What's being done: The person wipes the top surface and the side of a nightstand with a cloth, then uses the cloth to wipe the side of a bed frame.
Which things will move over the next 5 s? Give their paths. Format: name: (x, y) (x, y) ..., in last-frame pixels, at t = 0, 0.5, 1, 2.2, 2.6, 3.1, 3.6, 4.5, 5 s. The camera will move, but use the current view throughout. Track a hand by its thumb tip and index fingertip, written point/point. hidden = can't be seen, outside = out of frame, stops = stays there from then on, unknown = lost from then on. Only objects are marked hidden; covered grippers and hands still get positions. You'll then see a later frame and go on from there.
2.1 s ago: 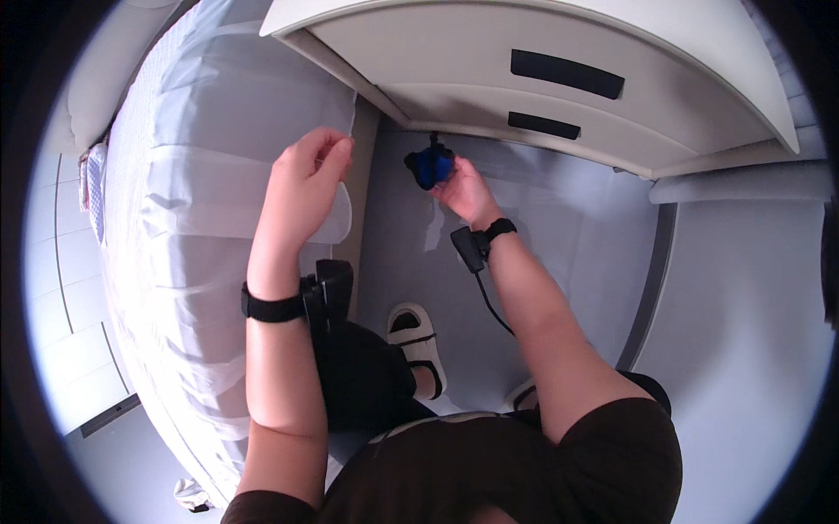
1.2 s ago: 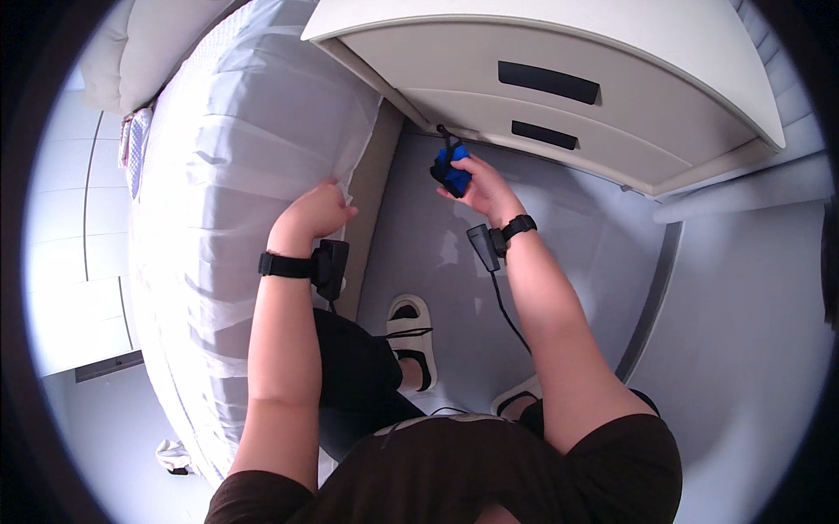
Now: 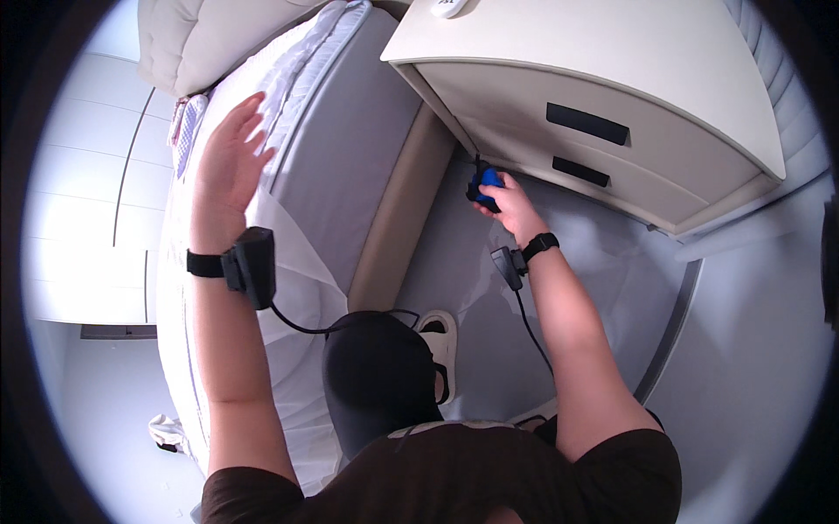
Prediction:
blue and black cleaning cloth: (485, 187) (474, 187) (468, 185) (432, 195) (439, 189) (420, 229) (472, 244) (527, 356) (445, 397)
white sheer bed skirt: (269, 223) (248, 204) (248, 204) (248, 204) (248, 204) (248, 204) (248, 204) (273, 260) (253, 325)
left hand: (245, 100)/(262, 93) (358, 126)/(372, 127) (351, 138)/(369, 142) (355, 143)/(373, 148) (357, 141)/(377, 143) (342, 138)/(364, 139) (334, 151)/(343, 143) (318, 297)/(322, 299) (262, 330)/(241, 292)
right hand: (480, 185)/(482, 174) (474, 181)/(472, 174) (466, 183)/(469, 174) (421, 203)/(430, 190) (430, 190)/(439, 183) (411, 237)/(419, 226) (498, 230)/(485, 230) (569, 355)/(543, 345) (449, 395)/(467, 379)

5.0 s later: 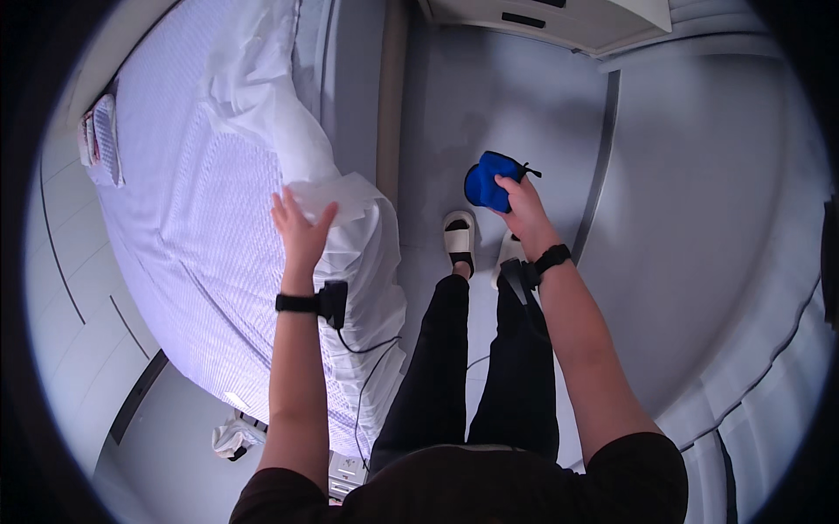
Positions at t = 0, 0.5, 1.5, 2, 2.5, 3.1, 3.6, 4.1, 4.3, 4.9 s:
blue and black cleaning cloth: (493, 181) (477, 170) (396, 189) (404, 58) (430, 177) (393, 165) (404, 147) (400, 78) (380, 150) (399, 198)
white sheer bed skirt: (328, 196) (343, 204) (356, 201) (356, 201) (356, 201) (356, 201) (356, 201) (356, 201) (356, 201) (344, 244)
left hand: (327, 204)/(285, 189) (340, 215)/(297, 186) (343, 235)/(338, 216) (345, 233)/(334, 211) (349, 227)/(336, 202) (342, 224)/(302, 190) (338, 209)/(294, 183) (328, 197)/(294, 161) (326, 185)/(294, 158) (404, 263)/(396, 249)
right hand: (500, 174)/(500, 165) (481, 163)/(475, 159) (389, 183)/(390, 191) (398, 68)/(395, 69) (397, 192)/(394, 186) (386, 178)/(387, 173) (385, 170)/(389, 154) (401, 95)/(396, 81) (394, 165)/(382, 156) (407, 207)/(391, 203)

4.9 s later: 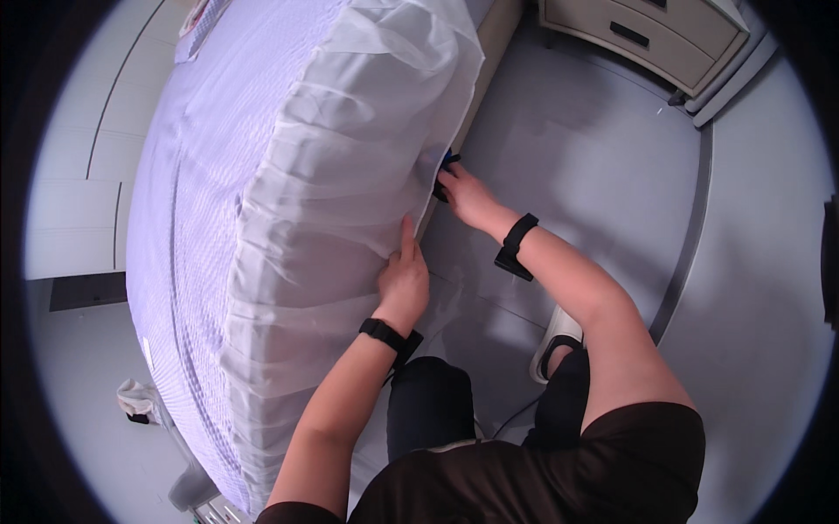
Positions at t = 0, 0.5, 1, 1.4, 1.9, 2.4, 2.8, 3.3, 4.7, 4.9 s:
blue and black cleaning cloth: (446, 172) (470, 187) (464, 127) (431, 153) (425, 176) (400, 270) (462, 131) (403, 280) (414, 233) (374, 286)
white sheer bed skirt: (347, 210) (245, 308) (250, 287) (255, 293) stops
left hand: (414, 271)/(413, 245) (172, 267)/(170, 251) (296, 349)/(257, 302) (297, 350)/(259, 303) (307, 346)/(268, 303) stops
right hand: (451, 191)/(432, 173) (487, 196)/(477, 176) (476, 140)/(476, 115) (436, 183)/(436, 155) (446, 193)/(419, 168) (407, 276)/(402, 256) (453, 152)/(460, 129) (426, 273)/(408, 271) (431, 250)/(409, 230) (396, 296)/(372, 281)

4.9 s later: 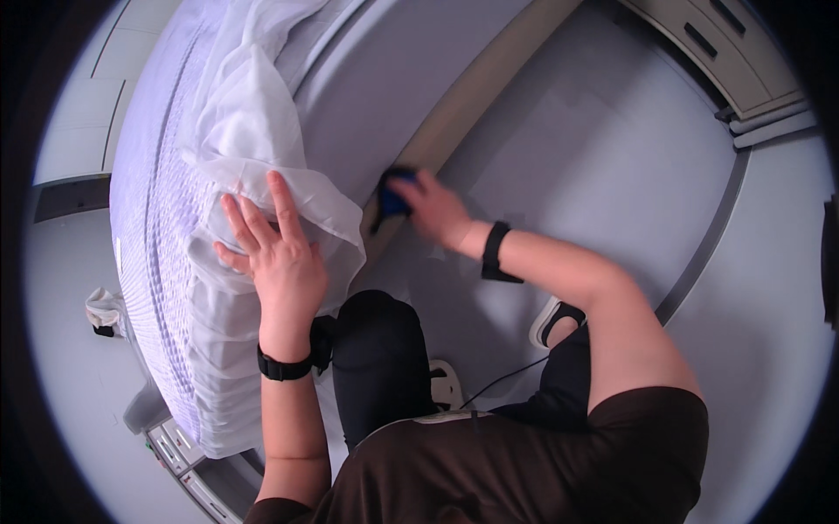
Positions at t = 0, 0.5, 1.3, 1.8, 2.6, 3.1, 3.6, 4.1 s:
blue and black cleaning cloth: (395, 191) (506, 81) (460, 134) (482, 107) (551, 29) (466, 146) (526, 64) (527, 69)
left hand: (302, 242)/(277, 173) (307, 240)/(277, 173) (295, 258)/(260, 191) (313, 227)/(278, 148) (297, 158)/(310, 60) (297, 157)/(310, 62) (304, 151)/(316, 56) (306, 151)/(319, 57)
right hand: (417, 208)/(394, 185) (504, 95)/(512, 68) (464, 121)/(459, 118) (468, 127)/(486, 99) (542, 36)/(549, 21) (456, 153)/(464, 142) (509, 77)/(530, 63) (514, 77)/(527, 63)

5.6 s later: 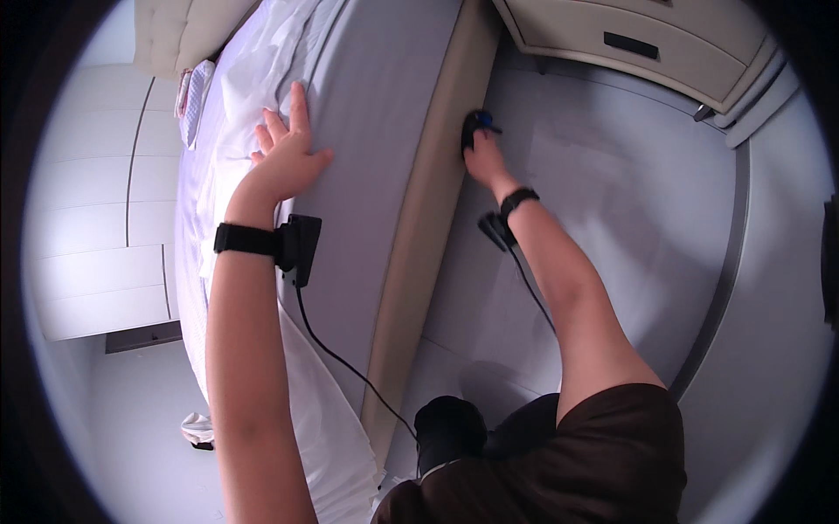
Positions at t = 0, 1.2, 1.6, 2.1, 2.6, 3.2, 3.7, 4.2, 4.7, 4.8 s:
blue and black cleaning cloth: (476, 128) (471, 28) (478, 111) (468, 168) (439, 253) (437, 231) (446, 229) (405, 310) (401, 357) (395, 347)
left hand: (320, 151)/(293, 85) (308, 172)/(290, 98) (316, 166)/(298, 90) (315, 160)/(299, 84) (313, 146)/(293, 78) (305, 408)/(273, 380) (307, 396)/(281, 373) (301, 396)/(276, 375) unknown
right hand: (469, 148)/(471, 132) (462, 33)/(468, 29) (472, 111)/(473, 109) (464, 160)/(459, 161) (434, 242)/(430, 242) (425, 251)/(434, 234) (435, 246)/(440, 234) (399, 326)/(405, 307) (397, 371)/(398, 352) (392, 365)/(390, 344)

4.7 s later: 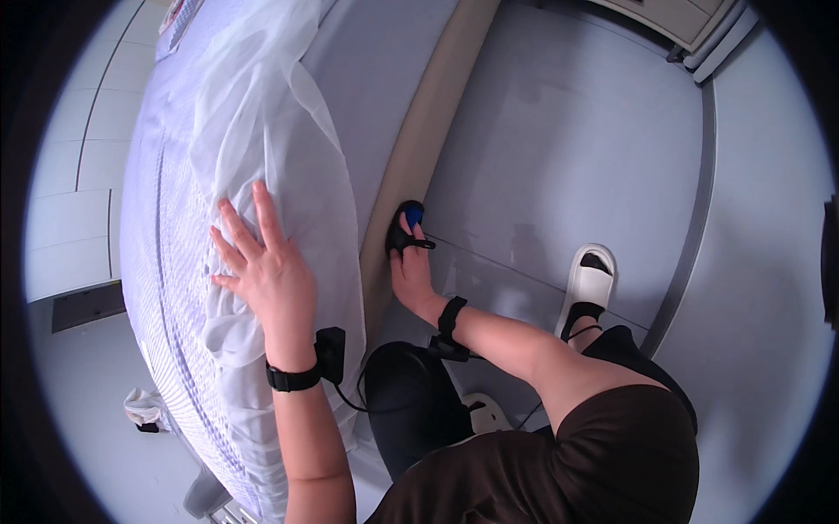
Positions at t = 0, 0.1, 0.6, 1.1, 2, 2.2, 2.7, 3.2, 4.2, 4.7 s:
blue and black cleaning cloth: (405, 225) (405, 202) (415, 245) (409, 165) (394, 288) (425, 207) (419, 233) (422, 204) (410, 189) (412, 188)
right hand: (398, 245)/(402, 218) (398, 229)/(400, 197) (409, 260)/(420, 240) (416, 187)/(409, 159) (415, 294)/(390, 292) (440, 216)/(430, 205) (420, 234)/(426, 225) (423, 212)/(428, 188) (422, 196)/(405, 180) (421, 189)/(407, 174)

